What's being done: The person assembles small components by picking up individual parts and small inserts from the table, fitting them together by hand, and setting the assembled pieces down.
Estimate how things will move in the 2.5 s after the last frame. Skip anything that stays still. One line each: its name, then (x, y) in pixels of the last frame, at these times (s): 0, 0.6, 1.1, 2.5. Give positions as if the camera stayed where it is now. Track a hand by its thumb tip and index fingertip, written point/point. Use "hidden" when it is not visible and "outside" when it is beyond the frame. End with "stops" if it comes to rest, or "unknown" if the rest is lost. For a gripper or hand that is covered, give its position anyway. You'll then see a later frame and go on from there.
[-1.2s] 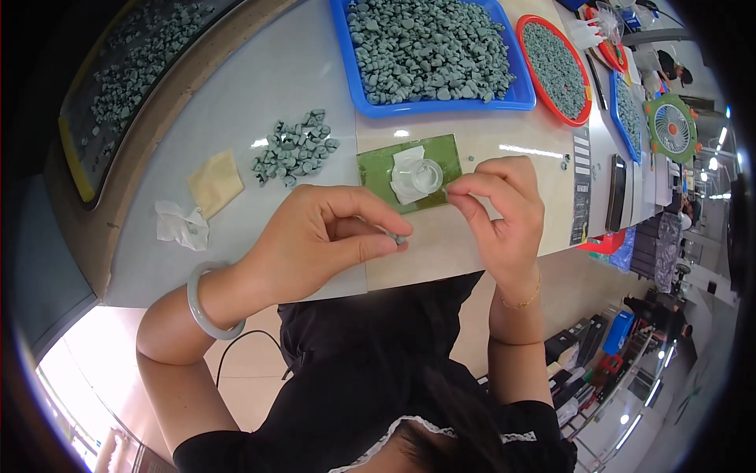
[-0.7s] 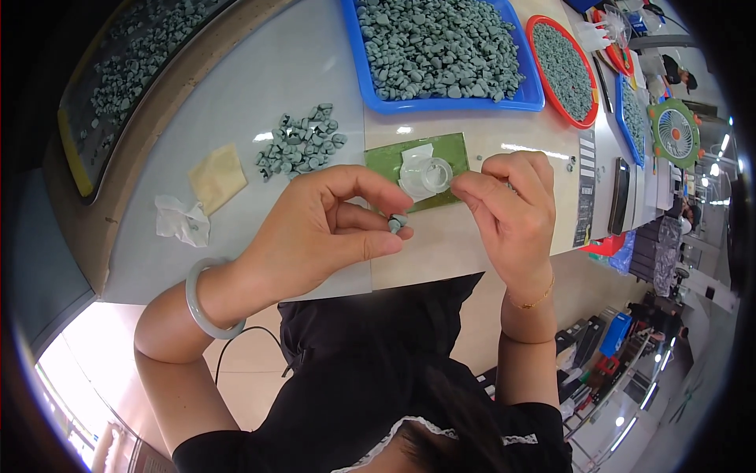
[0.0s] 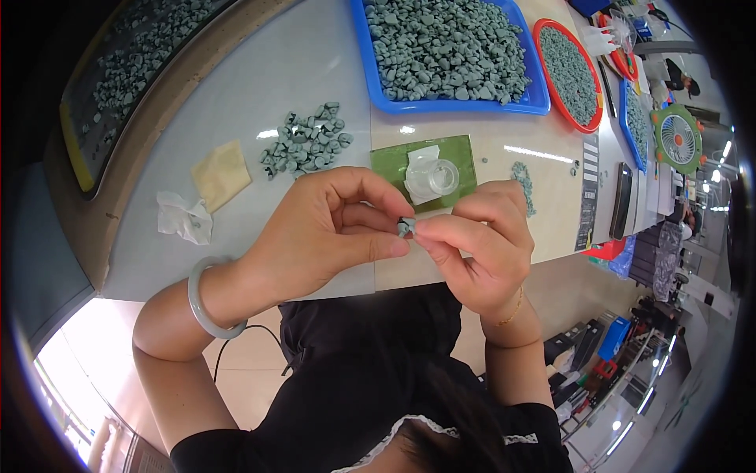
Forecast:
small gray-green component: (405, 227) (411, 241) (341, 100) hidden
left hand: (406, 252)/(403, 212) (402, 264)/(408, 204) (322, 102)/(334, 93) (294, 90)/(300, 80)
right hand: (425, 238)/(425, 227) (421, 251)/(424, 235) (550, 78)/(560, 60) (568, 239)/(578, 232)

